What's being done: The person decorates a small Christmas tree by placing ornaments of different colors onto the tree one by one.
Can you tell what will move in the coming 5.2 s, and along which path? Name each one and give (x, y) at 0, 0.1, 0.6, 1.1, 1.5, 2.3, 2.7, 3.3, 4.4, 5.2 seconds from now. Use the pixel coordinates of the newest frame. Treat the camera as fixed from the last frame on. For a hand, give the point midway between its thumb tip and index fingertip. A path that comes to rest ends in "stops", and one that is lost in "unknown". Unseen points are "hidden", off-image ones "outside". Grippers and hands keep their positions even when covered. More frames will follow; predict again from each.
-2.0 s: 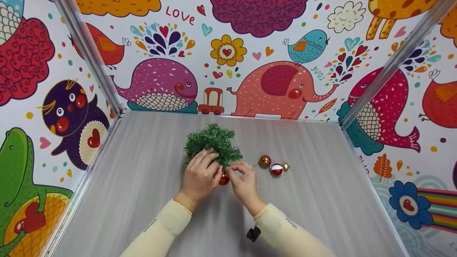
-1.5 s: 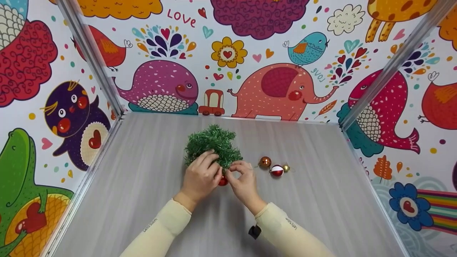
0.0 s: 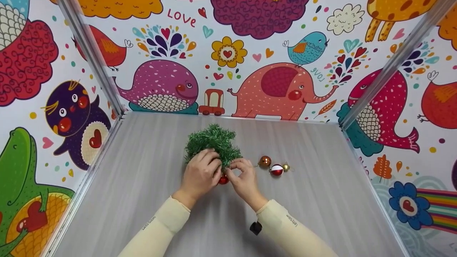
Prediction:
right hand: (227, 173) (227, 173) (227, 173) (227, 175) (227, 176) (241, 178) (258, 180) (281, 176) (276, 174) (277, 175)

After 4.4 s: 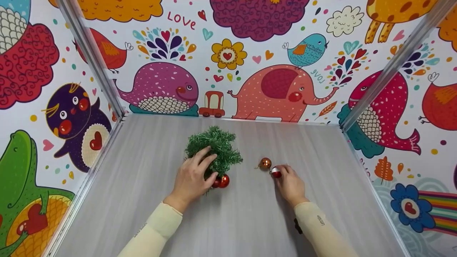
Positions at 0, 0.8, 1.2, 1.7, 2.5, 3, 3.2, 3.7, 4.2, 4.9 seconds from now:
red and white ball ornament: (276, 172) (276, 173) (276, 173) (276, 173) (276, 173) (276, 173) (276, 173) (275, 173) (274, 173) (257, 175)
left hand: (217, 166) (216, 166) (214, 166) (211, 166) (204, 165) stops
right hand: (277, 176) (277, 177) (277, 176) (277, 176) (277, 176) (277, 176) (277, 177) (277, 176) (276, 177) (258, 178)

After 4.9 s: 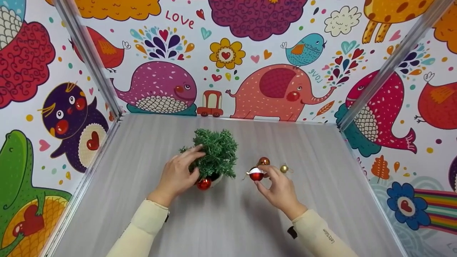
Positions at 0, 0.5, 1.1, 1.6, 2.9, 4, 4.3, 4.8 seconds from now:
red and white ball ornament: (256, 174) (247, 176) (238, 176) (235, 175) (229, 184) (221, 186) (220, 186) (223, 182)
left hand: (200, 164) (201, 163) (204, 165) (217, 178) stops
right hand: (257, 178) (248, 180) (239, 181) (236, 180) (230, 187) (224, 181) (222, 182) (227, 178)

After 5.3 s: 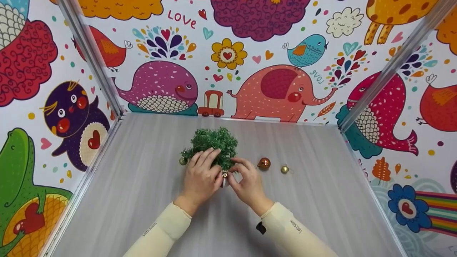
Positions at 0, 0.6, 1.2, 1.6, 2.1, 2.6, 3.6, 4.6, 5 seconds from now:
red and white ball ornament: (224, 181) (230, 176) (232, 175) (232, 175) (229, 174) (224, 177) (226, 181) stops
right hand: (229, 175) (231, 172) (232, 169) (232, 168) (232, 168) (231, 168) (242, 170) (278, 180) (284, 175)

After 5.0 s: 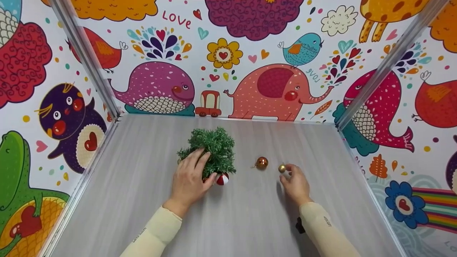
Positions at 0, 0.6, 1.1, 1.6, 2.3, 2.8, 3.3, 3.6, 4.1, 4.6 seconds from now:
left hand: (212, 166) (212, 166) (211, 170) (208, 173) (204, 166) (200, 165) (196, 164) (193, 164) stops
right hand: (282, 174) (263, 164) stops

